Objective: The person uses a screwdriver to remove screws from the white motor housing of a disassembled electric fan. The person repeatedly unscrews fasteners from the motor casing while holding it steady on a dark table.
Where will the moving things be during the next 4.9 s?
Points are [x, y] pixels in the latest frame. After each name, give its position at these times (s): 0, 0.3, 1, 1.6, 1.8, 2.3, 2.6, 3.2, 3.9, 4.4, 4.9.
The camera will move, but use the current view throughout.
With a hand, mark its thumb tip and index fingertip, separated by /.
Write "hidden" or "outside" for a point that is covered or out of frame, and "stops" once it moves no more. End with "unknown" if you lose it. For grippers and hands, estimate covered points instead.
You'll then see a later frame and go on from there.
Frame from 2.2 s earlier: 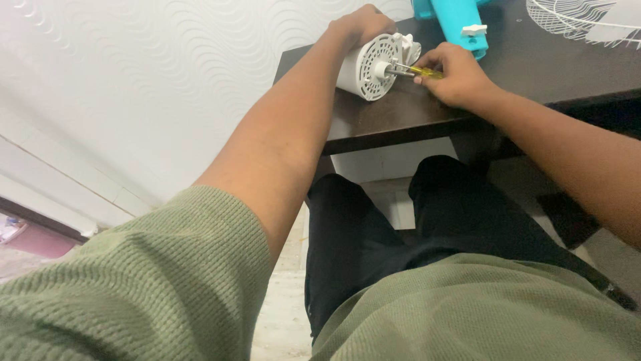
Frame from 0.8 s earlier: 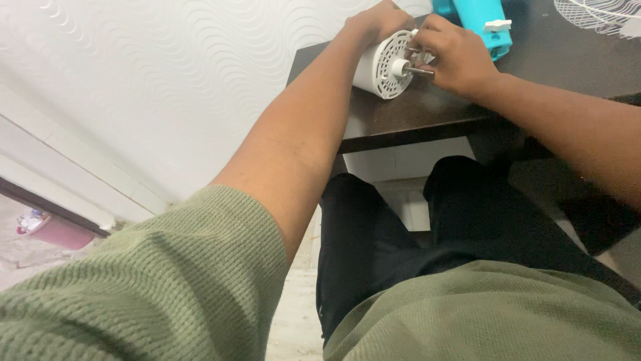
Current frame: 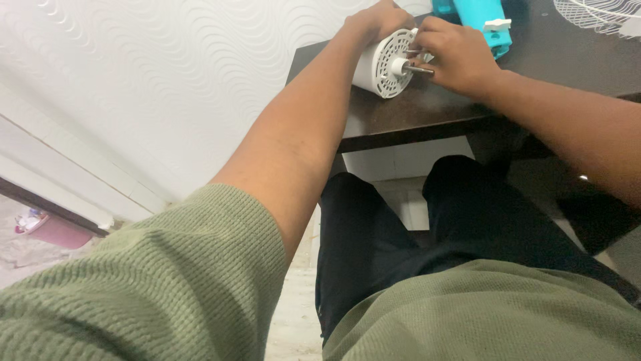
yellow-handled screwdriver: [421, 53] [427, 44] [433, 58] [432, 56] [437, 53] [438, 51] [429, 52] [439, 51] [430, 54] [428, 58] [437, 54]
right hand: [415, 67]/[416, 52] [423, 72]/[426, 41] [437, 60]/[432, 52] [435, 50]/[441, 49] [430, 59]/[434, 48] [427, 58]/[434, 48] [431, 50]/[444, 46] [428, 62]/[432, 46] [429, 49]/[438, 43] [429, 53]/[435, 45] [430, 63]/[433, 50]

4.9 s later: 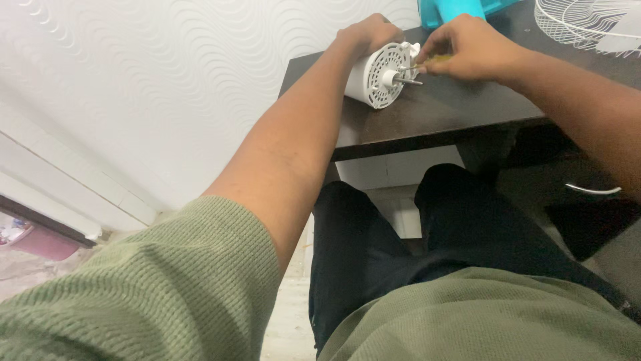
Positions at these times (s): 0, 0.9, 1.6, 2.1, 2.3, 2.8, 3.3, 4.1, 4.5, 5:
yellow-handled screwdriver: [429, 62] [418, 60] [412, 77] stops
right hand: [422, 71]/[424, 58] [409, 78]/[408, 65] [406, 85]/[409, 67] [408, 82]/[408, 66] [410, 82]/[407, 68] [409, 84]/[408, 68] [405, 88]/[409, 67] [408, 83]/[411, 67] stops

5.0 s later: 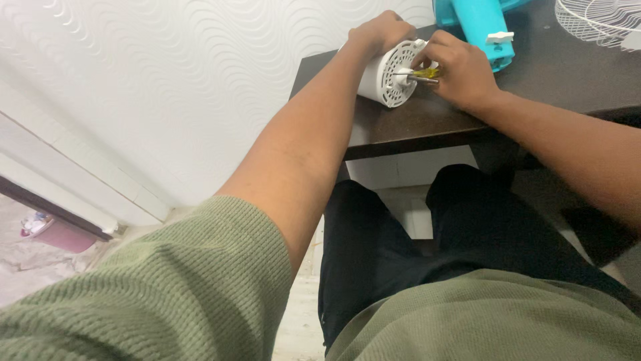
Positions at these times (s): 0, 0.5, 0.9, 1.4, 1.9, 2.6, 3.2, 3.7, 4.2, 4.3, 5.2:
yellow-handled screwdriver: [422, 73] [421, 73] [442, 61] [435, 62] [437, 59] [441, 58] [447, 41] [427, 47] stops
white fan motor housing: [386, 74] [386, 74] [384, 71] [380, 63] [380, 57] stops
left hand: [411, 36]/[403, 34] [413, 36]/[404, 33] [409, 31]/[400, 29] [382, 35]/[362, 25] [390, 59]/[359, 28] [391, 65]/[360, 29] stops
right hand: [421, 78]/[420, 65] [429, 76]/[421, 66] [437, 72]/[439, 52] [438, 61]/[433, 55] [437, 58]/[433, 53] [436, 67]/[435, 54] [440, 52]/[449, 44] [414, 65]/[420, 55] stops

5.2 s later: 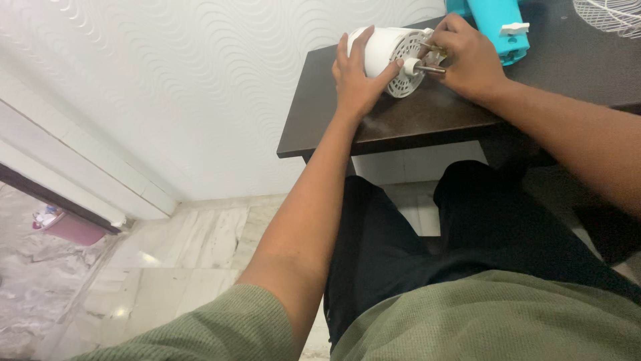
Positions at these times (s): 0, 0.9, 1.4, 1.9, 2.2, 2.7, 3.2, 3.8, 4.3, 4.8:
yellow-handled screwdriver: [439, 50] [440, 53] [523, 25] [598, 1] [583, 5] [556, 15] [548, 20] [559, 8] [448, 44] [436, 52]
small metal screw: hidden hidden [484, 36] [546, 24] [545, 24] [543, 37] hidden hidden [553, 34] [553, 34]
right hand: [424, 70]/[430, 55] [425, 76]/[432, 56] [490, 36]/[498, 31] [555, 24]/[564, 18] [556, 20]/[557, 18] [545, 36]/[551, 36] [555, 41]/[570, 31] [547, 25]/[564, 14] [456, 48]/[452, 39] [440, 51]/[441, 46]

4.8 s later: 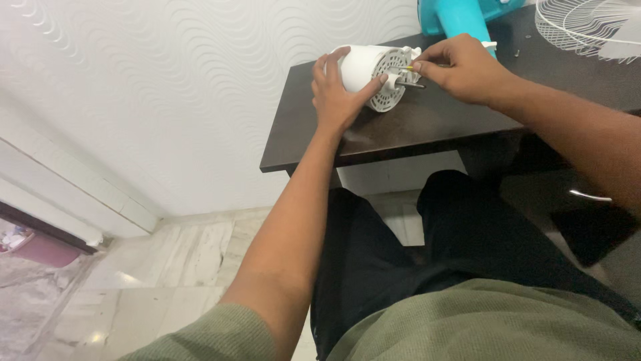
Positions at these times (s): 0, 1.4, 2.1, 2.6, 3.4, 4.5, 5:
yellow-handled screwdriver: [413, 68] [423, 65] [420, 67] [428, 73] [430, 62] [434, 50] [413, 77]
left hand: [384, 80]/[345, 48] [388, 24]/[374, 36] [394, 58]/[401, 49] [397, 58]/[402, 50] [400, 51]/[400, 47] [398, 48]/[389, 46] [396, 27]/[379, 33]
right hand: [416, 67]/[417, 62] [415, 76]/[415, 60] [416, 75]/[424, 63] [412, 78]/[417, 66] [415, 66]/[420, 53] [412, 63]/[425, 53] [418, 77]/[424, 75]

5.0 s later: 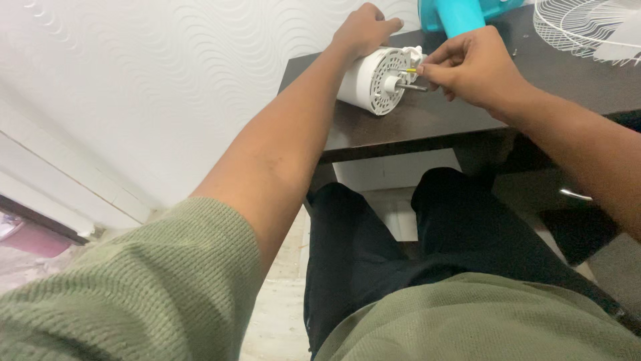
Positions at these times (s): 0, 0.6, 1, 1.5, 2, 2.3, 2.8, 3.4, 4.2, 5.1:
yellow-handled screwdriver: [415, 70] [422, 73] [428, 74] [429, 76] [427, 75] [432, 70] [436, 72] [444, 67] [444, 52] [402, 26]
left hand: [399, 25]/[382, 30] outside/[376, 8] [412, 75]/[427, 94] [418, 67]/[422, 84] [418, 69]/[423, 85] [424, 62]/[424, 76] [427, 61]/[429, 77] [426, 62]/[425, 78] [433, 55]/[438, 75] [374, 36]/[360, 35]
right hand: [420, 70]/[425, 69] [423, 63]/[430, 71] [421, 84]/[422, 66] [429, 87]/[420, 53] [435, 78]/[435, 70] [443, 69]/[444, 64] [444, 71]/[445, 64] [443, 72]/[441, 56] [454, 52]/[453, 47] [411, 8]/[414, 10]

